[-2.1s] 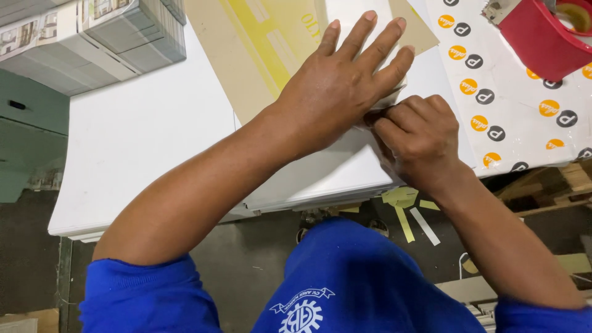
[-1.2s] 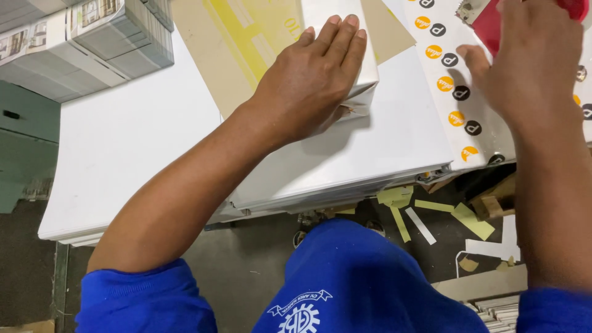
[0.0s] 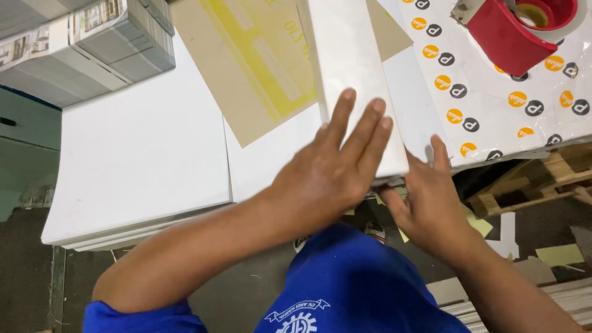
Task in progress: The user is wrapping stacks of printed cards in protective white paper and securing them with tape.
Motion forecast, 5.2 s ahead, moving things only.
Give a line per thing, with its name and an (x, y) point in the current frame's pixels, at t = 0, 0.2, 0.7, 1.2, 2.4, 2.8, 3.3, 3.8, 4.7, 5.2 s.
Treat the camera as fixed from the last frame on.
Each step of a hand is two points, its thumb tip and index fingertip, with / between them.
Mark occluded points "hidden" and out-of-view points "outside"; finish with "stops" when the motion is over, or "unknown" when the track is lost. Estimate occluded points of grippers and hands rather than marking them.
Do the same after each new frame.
white paper-wrapped card stack: (352, 65) (355, 90) (345, 91) (334, 80) (350, 84) (320, 104) (313, 115) (310, 114) (297, 98) (317, 91)
red tape dispenser with clear tape: (520, 30) (520, 30) (550, 17) (580, 2) (362, 292) (351, 278) (355, 261) (381, 326) outside (553, 317)
left hand: (350, 160)/(382, 114) (360, 207)/(383, 164) (345, 241)/(362, 179) (371, 197)/(381, 145) (356, 207)/(381, 146) (337, 203)/(355, 153) (332, 198)/(353, 160) (333, 193)/(352, 157) (354, 220)/(356, 171) (341, 151)/(349, 139)
right hand: (384, 192)/(377, 155) (397, 241)/(390, 193) (546, 28)/outside (531, 57)/outside (356, 272)/(374, 224) (349, 252)/(343, 223) (372, 216)/(340, 219) (400, 275)/(363, 268) (443, 277)/(434, 219) outside/(591, 219)

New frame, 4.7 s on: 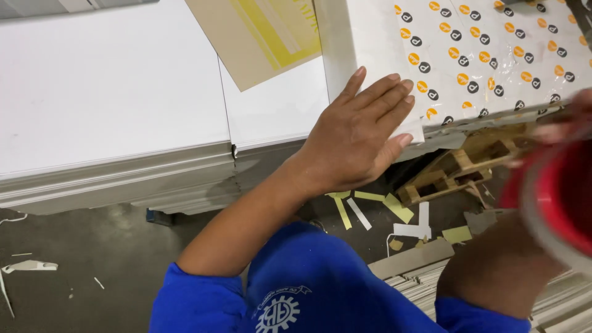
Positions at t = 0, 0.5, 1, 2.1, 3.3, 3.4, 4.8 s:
white paper-wrapped card stack: (370, 37) (382, 36) (400, 58) (372, 67) outside outside outside
red tape dispenser with clear tape: (560, 194) (534, 229) (519, 199) (569, 29) (577, 17) stops
left hand: (407, 143)/(411, 101) (396, 87)/(397, 83) (404, 167)/(406, 126) (353, 17)/(380, 33) (436, 43)/outside outside outside
right hand: (472, 188)/(455, 152) (557, 190)/(543, 156) (528, 175)/(508, 154) (532, 30)/outside outside outside outside

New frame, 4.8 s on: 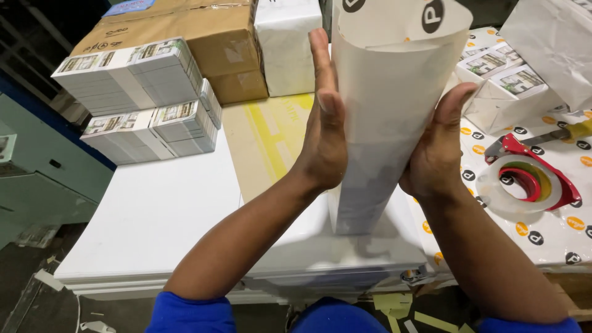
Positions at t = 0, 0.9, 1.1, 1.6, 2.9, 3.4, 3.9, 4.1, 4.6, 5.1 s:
white paper-wrapped card stack: (381, 134) (366, 136) (363, 144) (373, 146) (380, 142) (363, 149) (355, 157) (351, 156) (373, 147) (383, 147)
left hand: (322, 105)/(306, 42) (352, 109)/(313, 57) (340, 92)/(336, 70) unknown
right hand: (474, 95)/(395, 60) (383, 110)/(388, 53) (382, 112)/(394, 42) (394, 115)/(414, 35) (400, 156)/(402, 121) (361, 186)/(376, 132) (334, 182)/(372, 109) (320, 190)/(360, 107) (385, 126)/(382, 107) (412, 156)/(422, 101)

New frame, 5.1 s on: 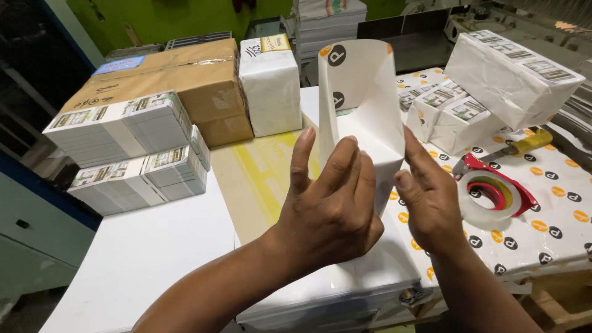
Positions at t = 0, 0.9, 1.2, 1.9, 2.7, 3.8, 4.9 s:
white paper-wrapped card stack: (375, 166) (384, 169) (384, 172) (375, 175) (377, 177) (366, 183) (364, 184)
left hand: (368, 201)/(357, 160) (368, 206)/(370, 156) (370, 210)/(374, 152) (372, 219)/(367, 153) (364, 212)/(368, 152) (323, 146)/(330, 126) (363, 174)/(344, 121)
right hand: (401, 171)/(400, 126) (395, 198)/(400, 147) (386, 201)/(385, 154) (364, 122)/(354, 98) (388, 139)/(364, 130) (382, 155)/(349, 132) (380, 166)/(359, 144)

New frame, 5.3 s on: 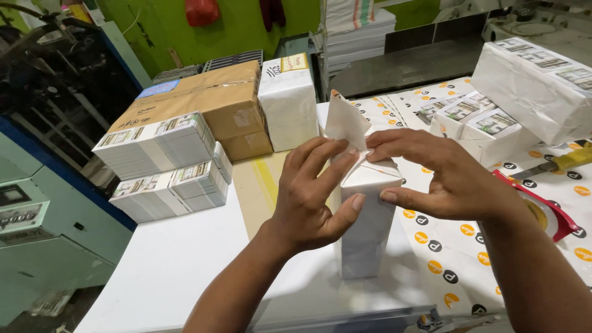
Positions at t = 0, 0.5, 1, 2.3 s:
left hand: (361, 197)/(353, 153) (346, 200)/(356, 153) (350, 136)/(360, 93) (357, 139)/(356, 139)

